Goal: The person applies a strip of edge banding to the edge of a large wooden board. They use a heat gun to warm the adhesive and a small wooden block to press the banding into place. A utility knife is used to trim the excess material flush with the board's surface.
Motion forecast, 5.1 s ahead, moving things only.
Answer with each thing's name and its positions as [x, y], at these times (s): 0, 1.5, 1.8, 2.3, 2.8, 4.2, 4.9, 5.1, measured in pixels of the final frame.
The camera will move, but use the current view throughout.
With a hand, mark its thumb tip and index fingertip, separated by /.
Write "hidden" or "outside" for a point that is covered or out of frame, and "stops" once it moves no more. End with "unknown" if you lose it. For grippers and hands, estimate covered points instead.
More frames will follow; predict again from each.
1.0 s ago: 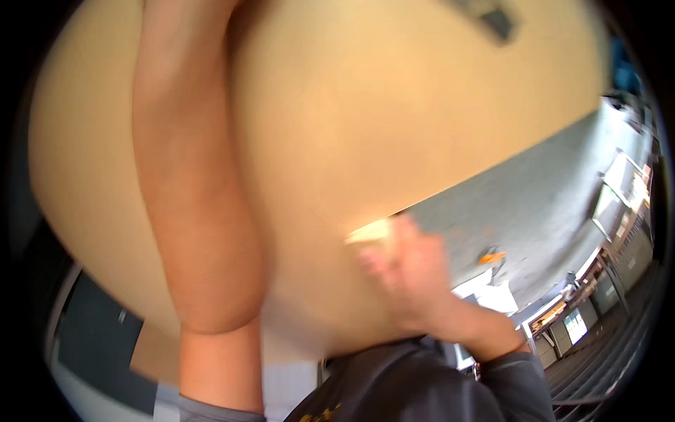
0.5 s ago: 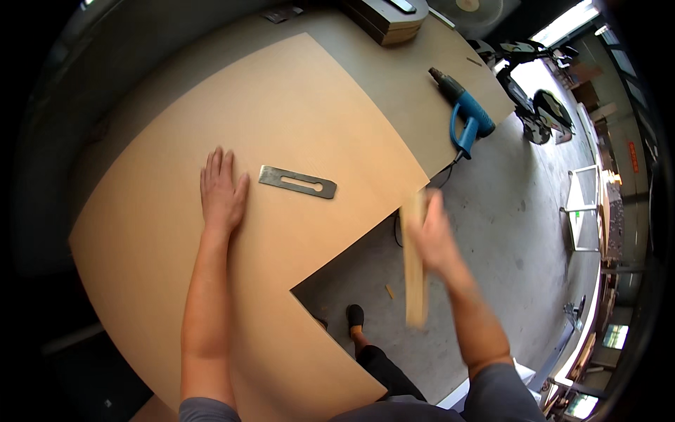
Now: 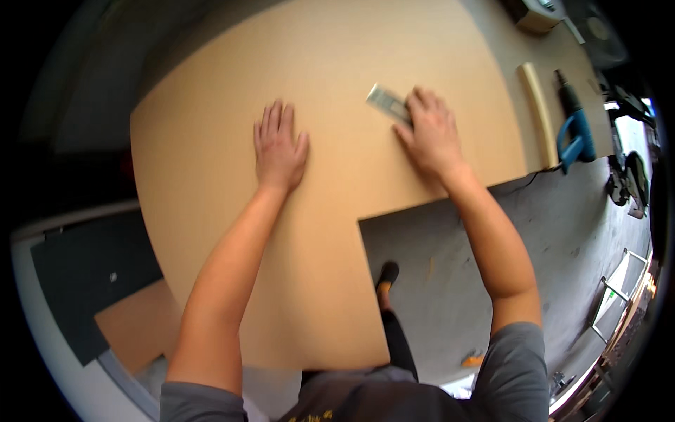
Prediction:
slotted metal plane blade: [401, 109] [392, 253] [397, 244] [406, 249] [401, 248] [470, 189] [483, 343] [479, 246]
left hand: [304, 133]/[288, 106] [299, 120]/[283, 96] [301, 120]/[285, 95] [303, 112]/[286, 88] [304, 115]/[286, 90] [377, 66]/[361, 44] [396, 168]/[409, 145] [409, 334]/[438, 318]
right hand: [409, 114]/[419, 95] [380, 237]/[369, 223] [375, 228]/[363, 220] [375, 251]/[367, 230] [376, 235]/[372, 219] [457, 175]/[442, 178] [473, 333]/[472, 320] [479, 254]/[477, 221]

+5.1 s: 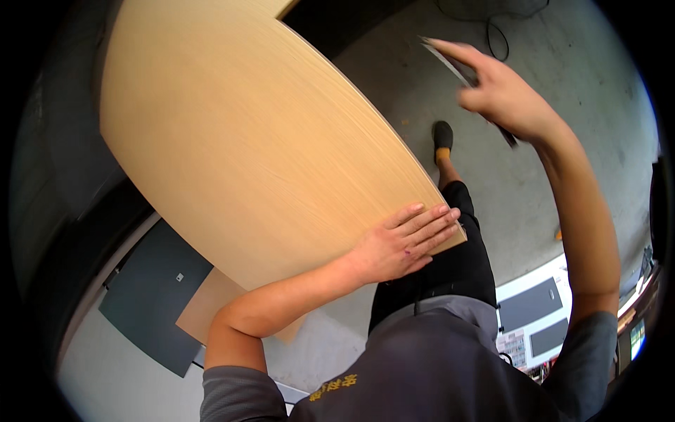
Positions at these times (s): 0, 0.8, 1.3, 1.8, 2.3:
slotted metal plane blade: [471, 89] [448, 124] [349, 29] [405, 65] [390, 51]
left hand: [421, 252]/[451, 220] [185, 46]/[162, 41] [200, 47]/[173, 43] [199, 51]/[171, 47] [198, 39]/[174, 34]
right hand: [468, 100]/[440, 52] [453, 119]/[392, 96] [344, 39]/[295, 16] [394, 57]/[340, 55] [396, 64]/[349, 56]

